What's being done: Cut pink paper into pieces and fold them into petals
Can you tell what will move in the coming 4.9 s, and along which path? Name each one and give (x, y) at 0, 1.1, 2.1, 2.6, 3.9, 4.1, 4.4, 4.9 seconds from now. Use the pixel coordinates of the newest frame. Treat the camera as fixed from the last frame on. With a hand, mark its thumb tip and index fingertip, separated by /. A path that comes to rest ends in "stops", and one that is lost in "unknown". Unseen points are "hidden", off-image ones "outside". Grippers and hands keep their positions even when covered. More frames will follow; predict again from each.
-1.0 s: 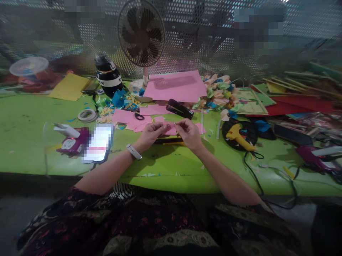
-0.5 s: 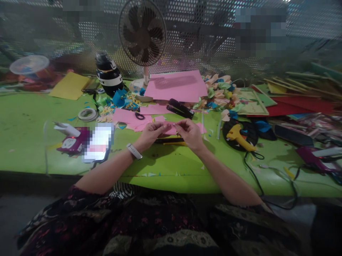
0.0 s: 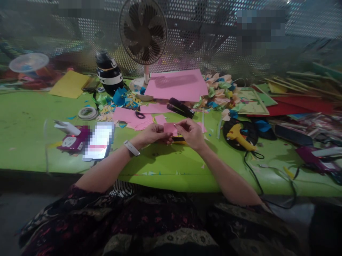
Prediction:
small pink paper piece: (170, 129) (170, 125) (158, 119) (156, 113) (157, 116) (156, 115) (157, 116) (158, 118)
yellow and black hair straightener: (175, 140) (175, 140) (166, 142) (192, 112) (184, 119) (183, 118) (182, 121) (178, 123)
left hand: (175, 135)/(172, 136) (169, 125)/(166, 127) (163, 114)/(152, 122) (157, 109)/(153, 114) (158, 111)/(152, 118) (157, 110)/(151, 118) (158, 111)/(152, 118) (160, 112)/(152, 120)
right hand: (174, 124)/(176, 127) (172, 127)/(178, 133) (169, 145)/(169, 140) (195, 117)/(195, 112) (188, 121)/(185, 117) (188, 121)/(185, 116) (185, 123)/(182, 119) (183, 125)/(179, 121)

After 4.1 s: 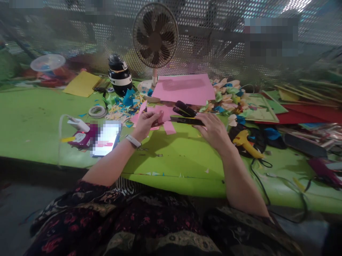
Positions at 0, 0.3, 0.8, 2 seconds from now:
small pink paper piece: (163, 117) (164, 117) (165, 120) (202, 126)
yellow and black hair straightener: (189, 121) (188, 124) (184, 126) (175, 147)
left hand: (164, 112)/(157, 119) (165, 112)/(158, 120) (167, 114)/(158, 121) (208, 126)/(202, 127)
right hand: (194, 124)/(191, 119) (191, 126)/(188, 121) (188, 128)/(184, 124) (207, 133)/(210, 134)

